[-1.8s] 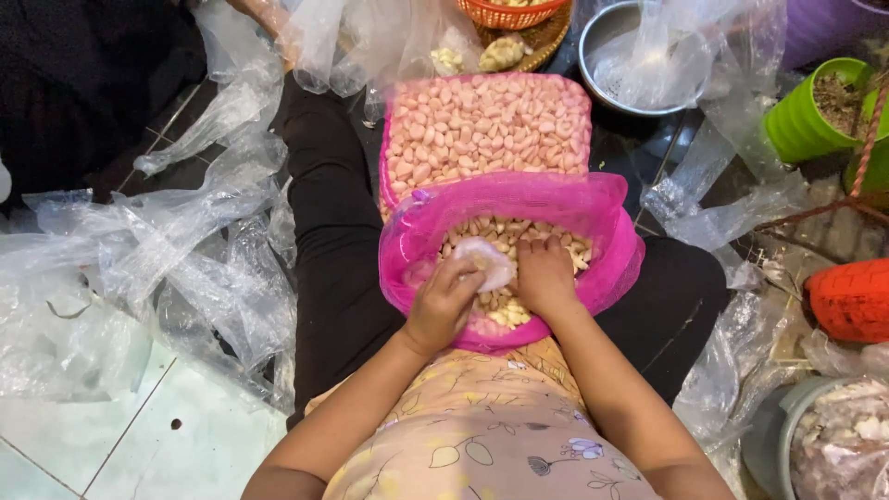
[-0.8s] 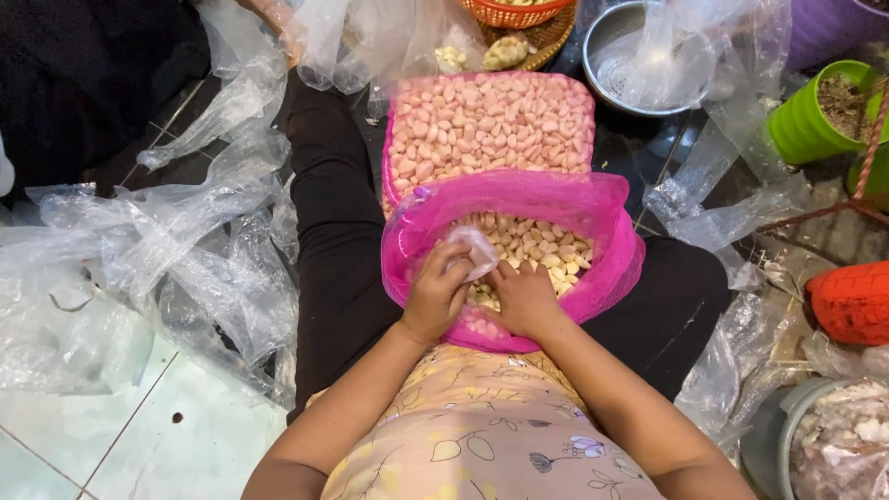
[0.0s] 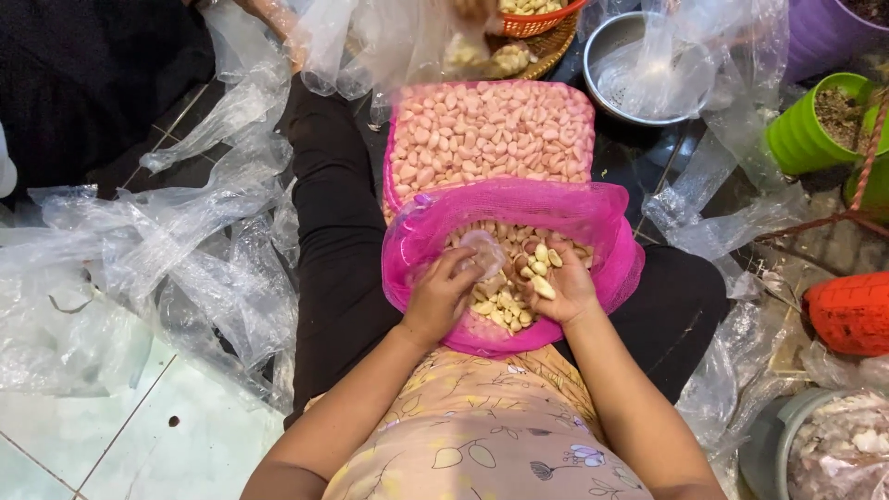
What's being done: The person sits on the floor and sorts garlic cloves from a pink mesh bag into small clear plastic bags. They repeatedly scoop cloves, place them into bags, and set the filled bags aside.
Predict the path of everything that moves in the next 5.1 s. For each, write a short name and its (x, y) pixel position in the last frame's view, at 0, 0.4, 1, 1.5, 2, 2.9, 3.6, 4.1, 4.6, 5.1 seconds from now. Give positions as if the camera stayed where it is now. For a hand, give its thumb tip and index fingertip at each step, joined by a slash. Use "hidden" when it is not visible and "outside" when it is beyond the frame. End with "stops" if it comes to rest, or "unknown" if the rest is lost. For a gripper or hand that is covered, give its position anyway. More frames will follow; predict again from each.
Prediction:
small clear plastic bag: (482, 257) (484, 262) (473, 261) (476, 264) (501, 256) (552, 322) (491, 273) (493, 311) (493, 310) (488, 303)
handful of peeled garlic cloves: (540, 269) (533, 247) (482, 258) (478, 261) hidden hidden hidden hidden hidden hidden
left hand: (472, 284)/(481, 272) (473, 285)/(484, 279) (478, 287)/(483, 282) (479, 290)/(482, 284) (474, 274)/(483, 271) (484, 323)/(493, 312) (481, 290)/(478, 285) (487, 305)/(490, 303) (486, 297)/(483, 296) (469, 292)/(477, 280)
right hand: (546, 237)/(528, 248) (552, 220)/(535, 225) (513, 220)/(494, 224) (491, 273)/(490, 254) (516, 268)/(528, 221) (481, 336)/(495, 288) (508, 316)/(501, 309) (495, 283)/(494, 282) (485, 273)/(479, 271) (472, 296)/(472, 273)

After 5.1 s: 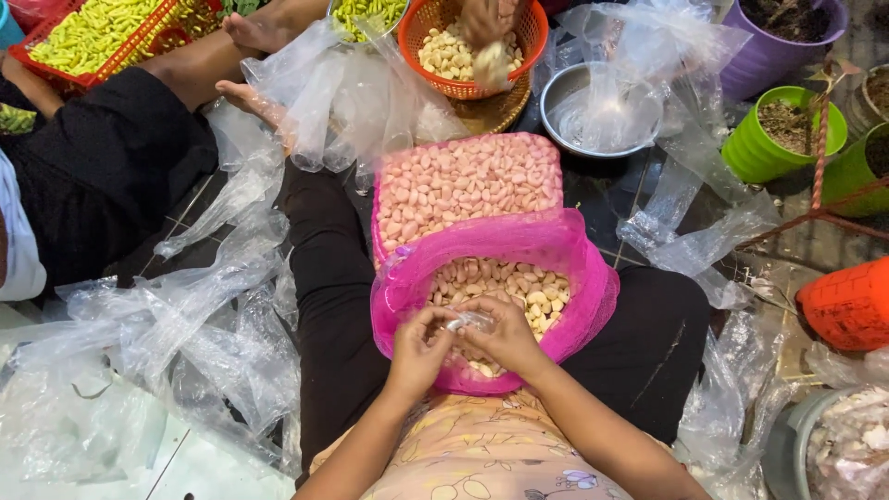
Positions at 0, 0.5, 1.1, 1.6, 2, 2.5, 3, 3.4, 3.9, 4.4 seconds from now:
small clear plastic bag: (471, 337) (464, 331) (467, 334) (468, 322) (473, 202) (424, 117) stops
small clear plastic bag: (646, 237) (646, 237) (646, 237) (646, 237) (646, 237) (646, 237) (666, 229) (514, 290) (514, 290) (512, 301)
left hand: (454, 330)/(459, 317) (444, 323)/(449, 309) (458, 323)/(457, 323) (460, 322)/(462, 305) (416, 310)/(425, 305) (422, 318)/(431, 314) (446, 326)/(453, 320) (463, 336)/(457, 320) (461, 330)/(461, 329) (481, 344)/(487, 346)
right hand: (461, 334)/(458, 312) (457, 322)/(454, 320) (463, 310)/(460, 315) (465, 315)/(465, 292) (496, 189)/(487, 182) (664, 212)/(667, 206) (715, 254)/(717, 259) (468, 341)/(468, 328) (494, 337)/(490, 329) (493, 318)/(492, 309)

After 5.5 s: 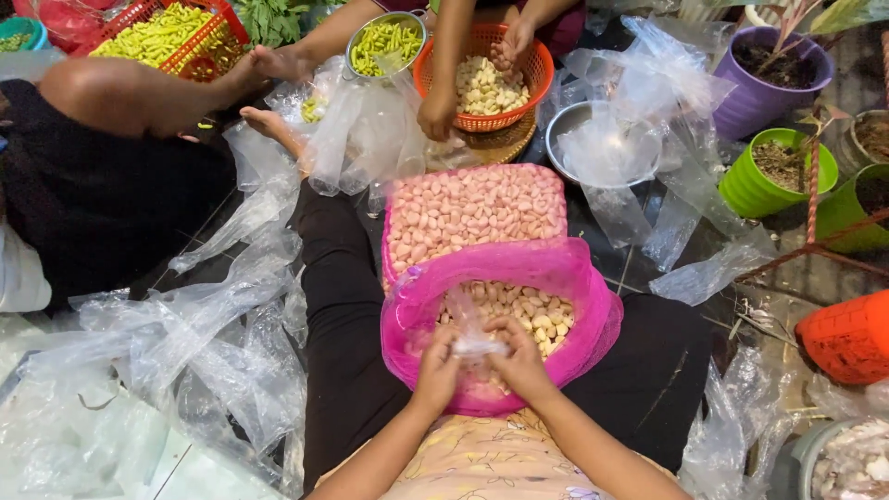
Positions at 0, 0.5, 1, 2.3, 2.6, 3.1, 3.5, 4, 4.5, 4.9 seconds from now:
small clear plastic bag: (469, 331) (472, 348) (482, 349) (429, 324) (435, 320) (459, 329) (462, 319) (475, 324) (487, 316) (473, 325)
handful of peeled garlic cloves: hidden hidden hidden hidden hidden hidden hidden (526, 319) (530, 314) (507, 303)
left hand: (467, 349)/(468, 350) (468, 358)/(473, 336) (480, 382)/(492, 382) (435, 355)/(440, 347) (440, 353)/(448, 345) (464, 361)/(466, 353) (469, 351)/(474, 330) (471, 352)/(475, 345) (481, 344)/(487, 335) (486, 349)/(489, 341)
right hand: (482, 352)/(485, 325) (485, 350)/(478, 343) (488, 324)/(477, 308) (485, 330)/(485, 320) (442, 380)/(442, 368) (497, 318)/(504, 294) (489, 346)/(492, 313) (514, 305)/(517, 298) (530, 283)/(515, 297) (505, 287)/(516, 284)

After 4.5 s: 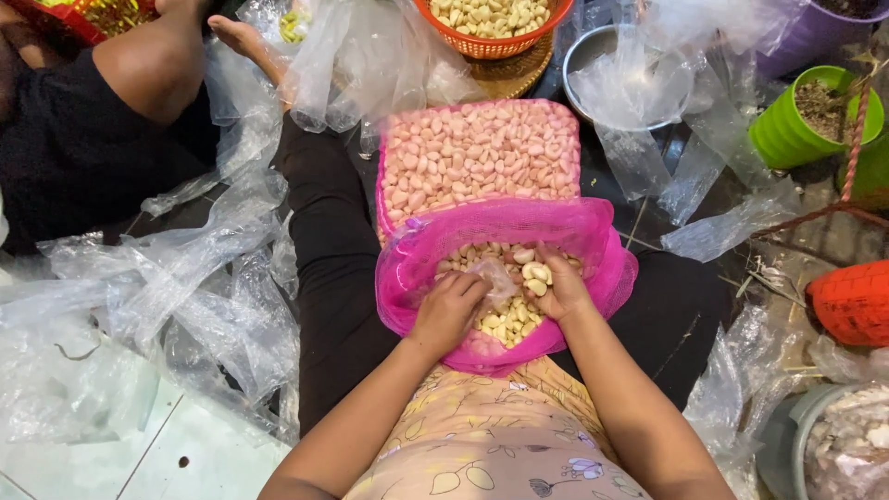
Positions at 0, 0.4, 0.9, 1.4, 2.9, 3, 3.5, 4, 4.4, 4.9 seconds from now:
small clear plastic bag: (492, 279) (486, 288) (486, 295) (485, 294) (470, 275) (471, 276) (474, 277) (461, 286) stops
handful of peeled garlic cloves: (533, 272) (511, 262) (511, 266) (499, 281) hidden hidden hidden hidden hidden hidden
handful of peeled garlic cloves: hidden hidden hidden hidden hidden hidden (539, 281) (488, 252) (483, 251) (489, 267)
left hand: (480, 303)/(487, 294) (486, 309)/(489, 301) (488, 313)/(490, 304) (486, 318)/(490, 309) (474, 299)/(476, 294) (475, 301)/(476, 296) (478, 302)/(479, 296) (477, 309)/(477, 303) stops
right hand: (536, 239)/(519, 254) (510, 245)/(522, 242) (513, 252)/(510, 245) (523, 255)/(506, 252) (494, 308)/(507, 283) (497, 302)/(510, 289) (545, 249)/(526, 254) (487, 242)/(494, 229) (484, 245)/(483, 233) (494, 243)/(485, 253)

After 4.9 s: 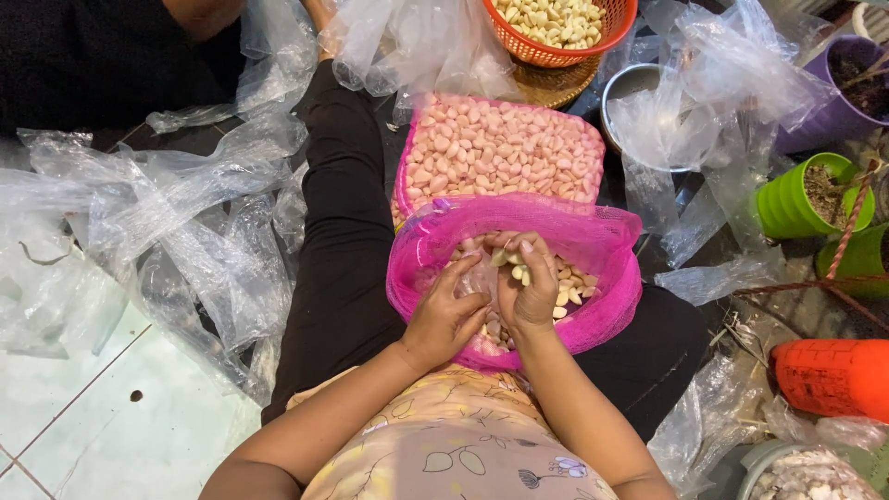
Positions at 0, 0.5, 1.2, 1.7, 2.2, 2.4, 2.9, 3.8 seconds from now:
small clear plastic bag: (478, 278) (480, 282) (503, 336) (545, 331) (521, 287) (475, 295) (507, 333) (497, 330)
handful of peeled garlic cloves: (515, 264) (485, 281) hidden hidden hidden hidden hidden hidden
left hand: (488, 309)/(489, 302) (491, 310)/(492, 303) (521, 354)/(516, 359) (511, 358)/(486, 354) (481, 299)/(495, 332) (471, 296)/(482, 304) (487, 320)/(499, 310) (491, 320)/(510, 311)
right hand: (526, 242)/(514, 250) (522, 235)/(502, 244) (524, 333)/(547, 341) (638, 344)/(634, 317) (481, 325)/(491, 327) (492, 342)/(487, 318) (521, 310)/(516, 310) (496, 319)/(493, 306)

